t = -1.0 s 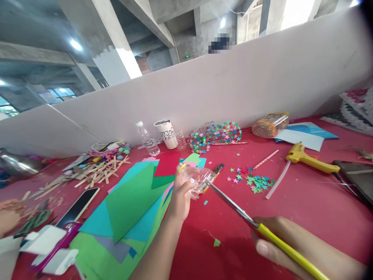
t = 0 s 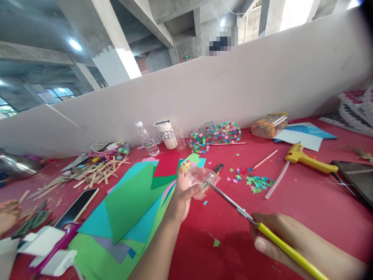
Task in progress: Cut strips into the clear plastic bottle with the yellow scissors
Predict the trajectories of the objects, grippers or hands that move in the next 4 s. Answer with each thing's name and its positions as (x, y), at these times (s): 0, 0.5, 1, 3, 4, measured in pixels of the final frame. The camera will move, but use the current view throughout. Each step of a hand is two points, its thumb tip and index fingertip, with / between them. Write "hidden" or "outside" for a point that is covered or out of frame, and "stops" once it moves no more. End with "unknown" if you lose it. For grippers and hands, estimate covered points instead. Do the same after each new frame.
clear plastic bottle with yellow neck ring: (199, 180) (199, 180) (202, 180) (218, 195) (217, 160)
yellow-handled scissors: (255, 224) (255, 226) (258, 221) (262, 190) (257, 155)
left hand: (200, 184)/(194, 163) (198, 181)/(193, 165) (199, 180)/(193, 162) (215, 192)/(213, 187) (201, 153)/(201, 159)
right hand: (249, 237)/(260, 251) (250, 240)/(262, 255) (248, 231)/(264, 254) (245, 205)/(252, 221) (228, 151)/(225, 147)

